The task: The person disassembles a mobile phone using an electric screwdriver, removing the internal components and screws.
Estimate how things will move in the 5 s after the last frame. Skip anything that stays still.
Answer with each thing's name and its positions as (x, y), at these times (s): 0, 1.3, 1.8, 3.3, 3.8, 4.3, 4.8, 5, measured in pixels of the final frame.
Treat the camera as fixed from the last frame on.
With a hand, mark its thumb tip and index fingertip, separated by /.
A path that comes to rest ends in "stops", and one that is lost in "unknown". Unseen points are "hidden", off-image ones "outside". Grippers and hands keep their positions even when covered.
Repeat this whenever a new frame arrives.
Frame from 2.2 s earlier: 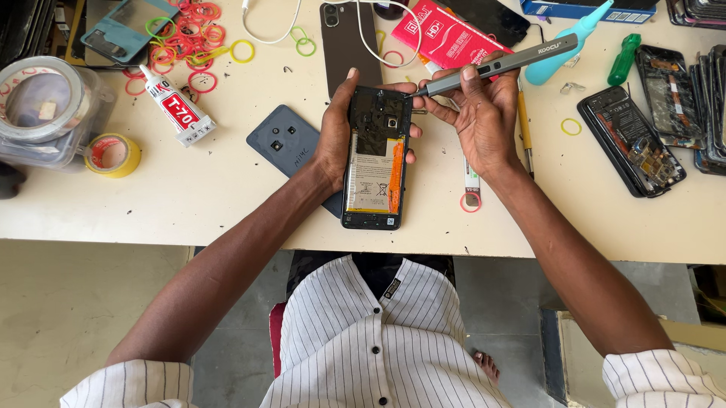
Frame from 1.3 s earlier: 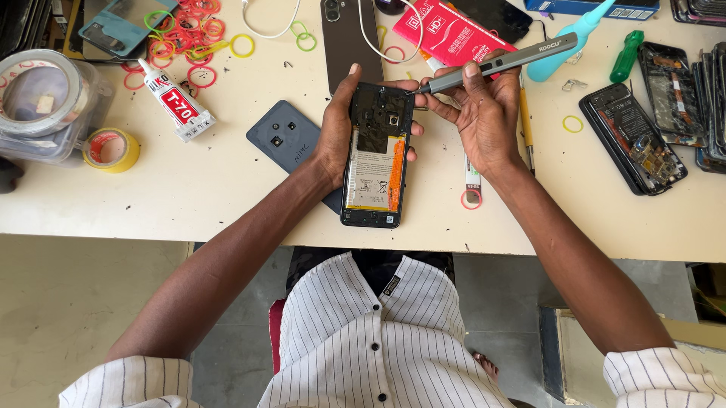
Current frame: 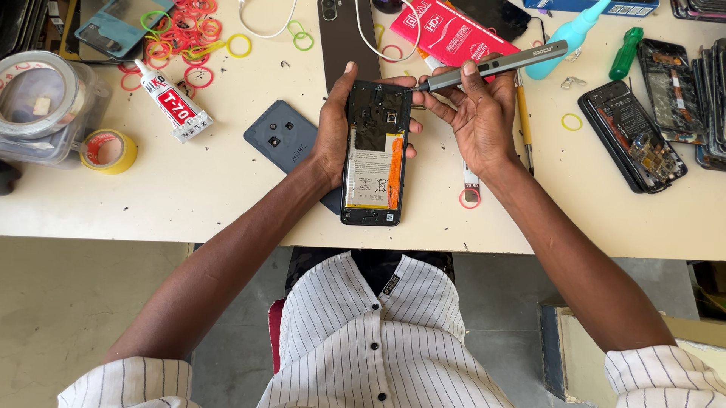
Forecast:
left hand: (350, 64)/(415, 83) (346, 62)/(413, 76) (345, 62)/(411, 77) (337, 62)/(403, 71) stops
right hand: (470, 64)/(472, 63) (476, 63)/(485, 55) (472, 67)/(477, 57) (463, 73)/(473, 63) (462, 74)/(470, 63) stops

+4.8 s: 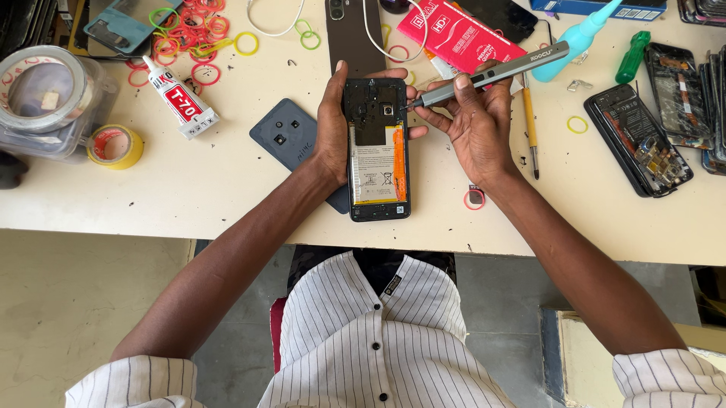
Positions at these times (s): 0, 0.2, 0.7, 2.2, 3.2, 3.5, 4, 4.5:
opened black phone with exposed battery: (378, 148) (376, 149) (377, 147) (377, 147) (375, 150) (374, 151) (376, 149) (375, 133)
gray electric screwdriver: (491, 75) (491, 76) (489, 78) (487, 73) (487, 76) (484, 76) (491, 72) (474, 73)
left hand: (341, 63)/(406, 74) (338, 61)/(405, 73) (336, 61)/(403, 72) (312, 61)/(399, 64) (310, 61)/(397, 71) (318, 61)/(394, 73) (323, 59)/(398, 69) (320, 72)/(368, 44)

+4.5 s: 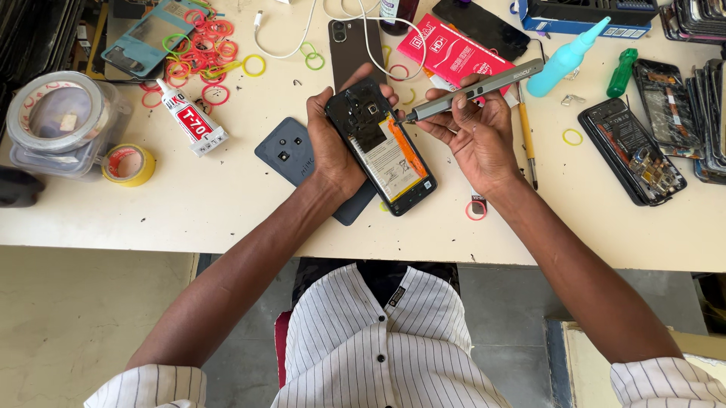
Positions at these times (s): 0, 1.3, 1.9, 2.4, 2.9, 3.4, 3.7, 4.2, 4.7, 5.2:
opened black phone with exposed battery: (380, 147) (407, 161) (404, 162) (402, 159) (407, 167) (410, 182) stops
gray electric screwdriver: (474, 91) (470, 98) (465, 100) (460, 108) (469, 84) (412, 110) (364, 86) (364, 109) (366, 130) (369, 146)
left hand: (328, 90)/(373, 64) (352, 85)/(418, 84) (346, 88)/(415, 91) (346, 83)/(414, 87) (401, 105)/(402, 100) (424, 117)/(411, 99) (371, 81)/(357, 79) (413, 117)/(413, 94) (420, 118)/(412, 111) (418, 119)/(418, 112)
right hand: (459, 101)/(464, 83) (436, 101)/(454, 90) (430, 107)/(445, 96) (426, 119)/(444, 103) (460, 84)/(445, 77) (414, 135)/(413, 95) (433, 115)/(424, 116) (442, 99)/(439, 104) (434, 112)/(433, 107) (430, 118)/(434, 115)

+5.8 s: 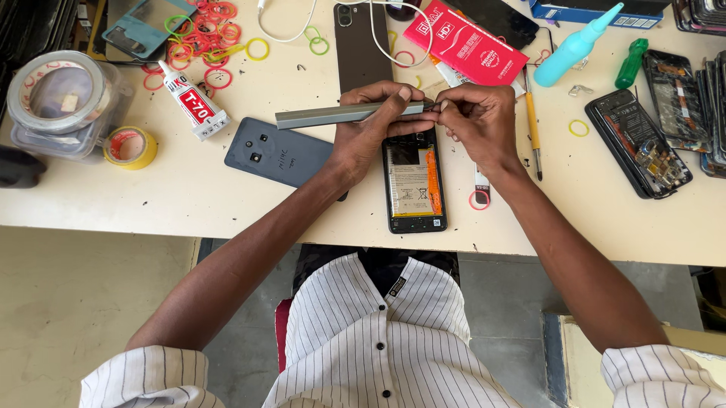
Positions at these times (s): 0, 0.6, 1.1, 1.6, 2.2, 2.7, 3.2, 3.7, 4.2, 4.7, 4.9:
gray electric screwdriver: (352, 113) (355, 120) (351, 120) (354, 124) (351, 124) (364, 144) (355, 127) (350, 130) (350, 117) (356, 125) (350, 118)
left hand: (404, 92)/(417, 98) (407, 90)/(421, 96) (405, 90)/(418, 97) (412, 96)/(419, 103) (406, 95)/(417, 98) (425, 111)/(430, 103) (416, 102)/(425, 103) (413, 102)/(421, 101) (407, 94)/(417, 102) (417, 95)/(426, 100) (406, 90)/(417, 101)
right hand: (443, 107)/(435, 103) (449, 97)/(442, 98) (441, 88)/(456, 100) (439, 104)/(436, 96) (449, 96)/(443, 91) (439, 98)/(435, 96) (442, 105)/(437, 99) (437, 105)/(434, 97) (442, 105)/(440, 99) (441, 104)/(440, 94) (444, 101)/(441, 91)

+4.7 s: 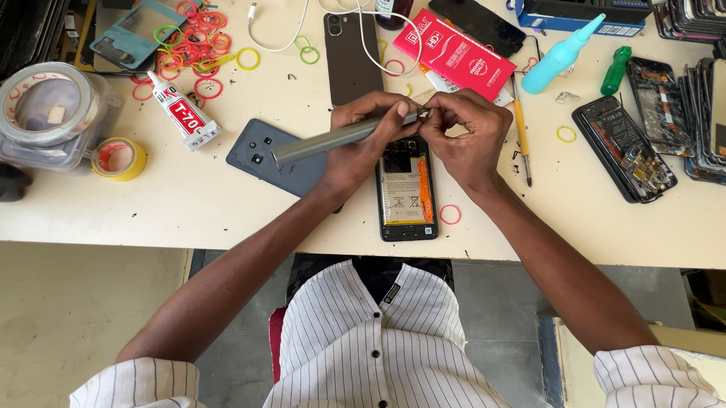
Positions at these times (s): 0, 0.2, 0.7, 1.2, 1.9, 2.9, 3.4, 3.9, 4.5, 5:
opened black phone with exposed battery: (405, 178) (405, 178) (405, 178) (405, 178) (405, 178) (405, 178) (405, 178) (405, 181) (392, 171) (382, 168)
gray electric screwdriver: (346, 134) (341, 126) (347, 161) (345, 150) (338, 119) (367, 95) (449, 77) (422, 90) stops
left hand: (406, 105)/(415, 109) (395, 99)/(406, 110) (410, 123)/(414, 112) (407, 114)/(410, 107) (370, 81)/(399, 95) (421, 128)/(396, 88) (408, 143)/(393, 104) (406, 185)/(394, 123) (393, 167)/(383, 112) (399, 124)/(376, 115)
right hand: (429, 113)/(428, 103) (433, 110)/(430, 100) (429, 113)/(427, 102) (427, 109)/(427, 101) (458, 91)/(455, 109) (411, 120)/(413, 102) (471, 90)/(473, 84) (428, 116)/(419, 109) (430, 127)/(437, 120) (419, 140)/(424, 132)

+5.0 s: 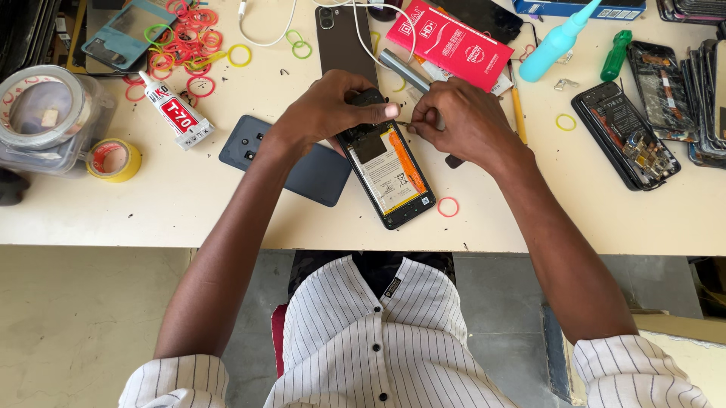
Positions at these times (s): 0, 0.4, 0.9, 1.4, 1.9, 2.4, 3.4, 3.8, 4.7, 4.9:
opened black phone with exposed battery: (380, 160) (387, 167) (388, 175) (387, 174) (384, 179) (396, 162) (433, 118) (434, 121) (435, 128) (437, 130)
left hand: (397, 115)/(374, 107) (399, 124)/(385, 112) (402, 138)/(397, 125) (375, 186)/(394, 104) (357, 191)/(379, 132) (385, 171)/(393, 131) (365, 67)/(410, 95) (376, 82)/(414, 100) (374, 88)/(409, 105) (379, 93)/(412, 108)
right hand: (417, 132)/(423, 124) (418, 133)/(424, 126) (418, 128)/(415, 118) (417, 111)/(422, 107) (416, 106)/(412, 97) (434, 80)/(434, 78) (398, 106)/(395, 92) (395, 105)/(393, 93) (397, 106)/(394, 99) (395, 108)/(392, 100)

